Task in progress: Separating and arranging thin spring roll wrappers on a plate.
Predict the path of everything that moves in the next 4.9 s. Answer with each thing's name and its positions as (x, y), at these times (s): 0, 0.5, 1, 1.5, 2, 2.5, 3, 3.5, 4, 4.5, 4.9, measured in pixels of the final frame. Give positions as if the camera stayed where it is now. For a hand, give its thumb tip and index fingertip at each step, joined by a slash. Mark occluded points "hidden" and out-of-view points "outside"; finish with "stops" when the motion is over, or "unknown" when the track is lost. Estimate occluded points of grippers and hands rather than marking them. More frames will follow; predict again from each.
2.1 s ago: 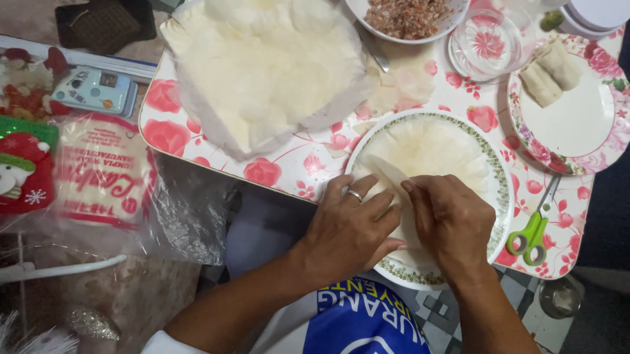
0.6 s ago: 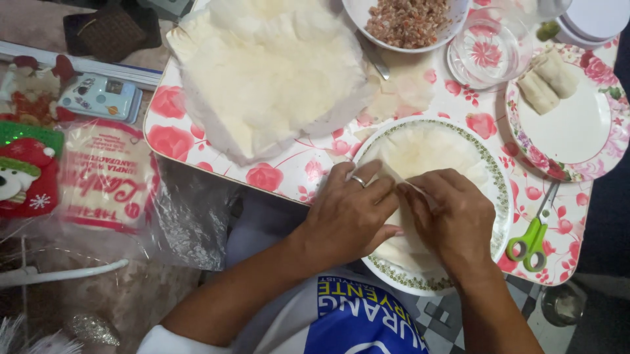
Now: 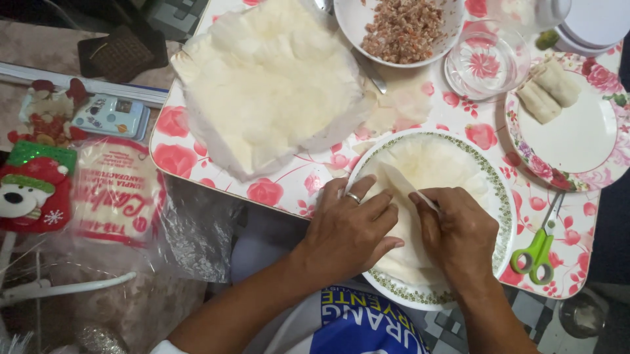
thin round spring roll wrapper: (418, 185) (423, 184) (424, 188) (431, 189) (432, 187) (430, 187) (435, 186) (433, 182) (433, 181) (430, 180) (428, 177)
left hand: (402, 238)/(396, 208) (404, 237)/(396, 210) (403, 236)/(398, 209) (400, 244)/(398, 210) (398, 244)/(395, 213) (412, 250)/(413, 227) (408, 251)/(414, 226) (407, 254)/(413, 231) stops
right hand: (418, 196)/(419, 199) (427, 192)/(432, 198) (420, 203)/(428, 202) (451, 217)/(443, 203) (446, 204)/(443, 198) (431, 210)/(441, 204) (438, 207)/(445, 205) (439, 198)/(446, 199) (440, 195)/(446, 191) (435, 192)/(437, 190) (438, 190)/(440, 187)

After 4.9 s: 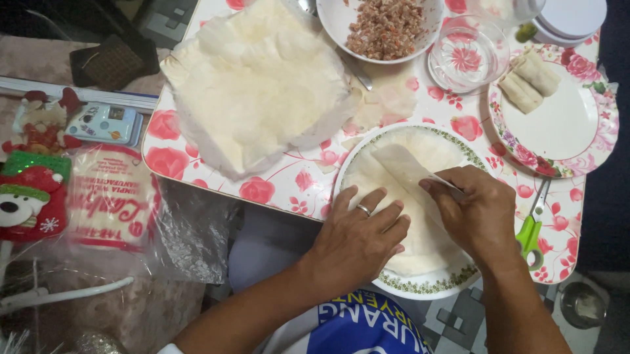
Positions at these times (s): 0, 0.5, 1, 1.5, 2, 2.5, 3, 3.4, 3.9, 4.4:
thin round spring roll wrapper: (417, 171) (417, 169) (417, 172) (418, 176) (413, 185) (412, 187) (410, 188) (408, 189) (409, 187) (412, 184)
left hand: (398, 248)/(403, 222) (397, 247)/(402, 222) (396, 246)/(402, 222) (396, 246)/(402, 222) (398, 247)/(404, 221) (413, 234)/(411, 230) (413, 239)/(406, 237) (413, 243)/(407, 236) (412, 243)/(411, 226) (416, 242)/(417, 221)
right hand: (427, 183)/(429, 180) (429, 182)/(433, 182) (429, 187)/(436, 184) (422, 202)/(435, 182) (435, 220)/(433, 190) (437, 217)/(431, 197) (434, 222)/(438, 203) (438, 221)/(439, 205) (452, 215)/(447, 200) (449, 208)/(445, 198)

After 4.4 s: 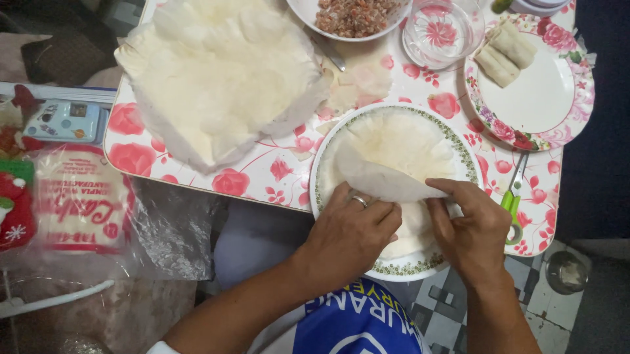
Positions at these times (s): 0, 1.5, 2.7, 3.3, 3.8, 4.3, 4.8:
thin round spring roll wrapper: (394, 170) (393, 176) (427, 177) (435, 180) (436, 175) (433, 171) (433, 165)
left hand: (400, 230)/(400, 209) (395, 226)/(394, 214) (424, 182)/(402, 177) (427, 197)/(429, 168) (434, 175)/(410, 169) (434, 159)/(409, 156) (435, 175)/(427, 151)
right hand: (432, 193)/(428, 183) (437, 205)/(430, 194) (387, 231)/(401, 212) (389, 231)/(404, 213) (396, 232)/(414, 210) (396, 232)/(415, 210) (397, 226)/(418, 201)

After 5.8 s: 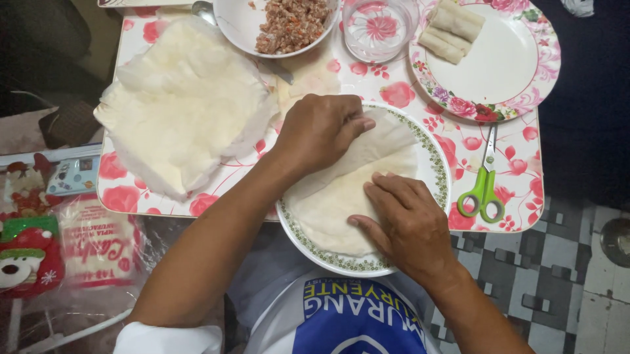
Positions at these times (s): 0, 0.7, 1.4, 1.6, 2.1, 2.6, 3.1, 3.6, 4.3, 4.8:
thin round spring roll wrapper: (369, 146) (360, 144) (350, 139) (351, 139) (358, 140) (348, 158) (363, 166) (352, 172) (355, 172) (336, 163)
left hand: (370, 124)/(345, 129) (357, 118)/(348, 120) (335, 101)/(329, 111) (342, 116)/(333, 112) (343, 172)/(344, 121) (336, 196)/(335, 149) (338, 180)/(344, 175) (322, 203)/(304, 144) (321, 203)/(302, 151) (322, 186)/(304, 151)
right hand: (351, 216)/(367, 185) (355, 200)/(372, 173) (356, 199)/(372, 173) (356, 191)/(372, 165) (364, 183)/(381, 155) (368, 168)/(373, 161) (373, 196)/(377, 160) (364, 187)/(368, 178) (372, 178)/(376, 172) (327, 175)/(339, 175)

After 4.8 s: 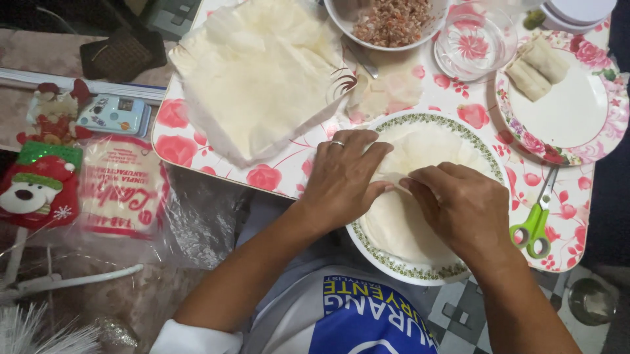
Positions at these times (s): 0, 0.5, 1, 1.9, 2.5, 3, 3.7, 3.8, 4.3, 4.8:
thin round spring roll wrapper: (418, 169) (424, 171) (431, 174) (423, 169) (431, 173) (439, 175) (429, 172) stops
left hand: (390, 188)/(387, 149) (387, 190)/(383, 153) (388, 192)/(384, 151) (385, 193)/(391, 191) (384, 192)/(386, 199) (381, 191)/(385, 200) (389, 193)/(399, 190) (388, 193)/(394, 196) (390, 194)/(397, 193) (389, 194)/(399, 193)
right hand: (407, 179)/(417, 182) (429, 178)/(435, 176) (445, 172)/(447, 175) (425, 181)/(439, 186) (444, 177)/(450, 180) (458, 176)/(462, 178) (411, 169)/(445, 180) (418, 163)/(443, 172) (432, 165)/(443, 172) (417, 170)/(437, 157)

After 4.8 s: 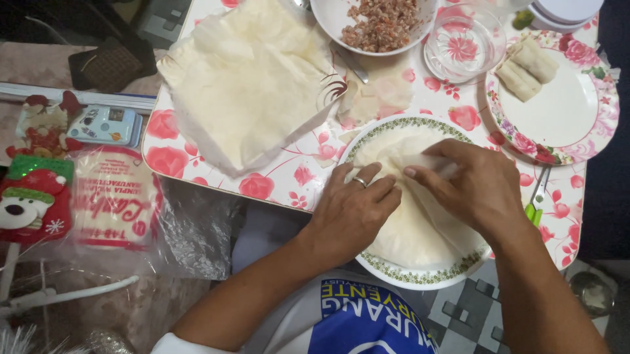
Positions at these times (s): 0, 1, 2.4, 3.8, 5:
left hand: (382, 197)/(391, 196) (387, 196)/(396, 192) (389, 196)/(398, 192) (393, 203)/(406, 195) (396, 203)/(402, 200)
right hand: (409, 171)/(429, 158) (412, 167)/(423, 165) (416, 165)/(427, 167) (426, 177)/(451, 192) (439, 180)/(458, 195)

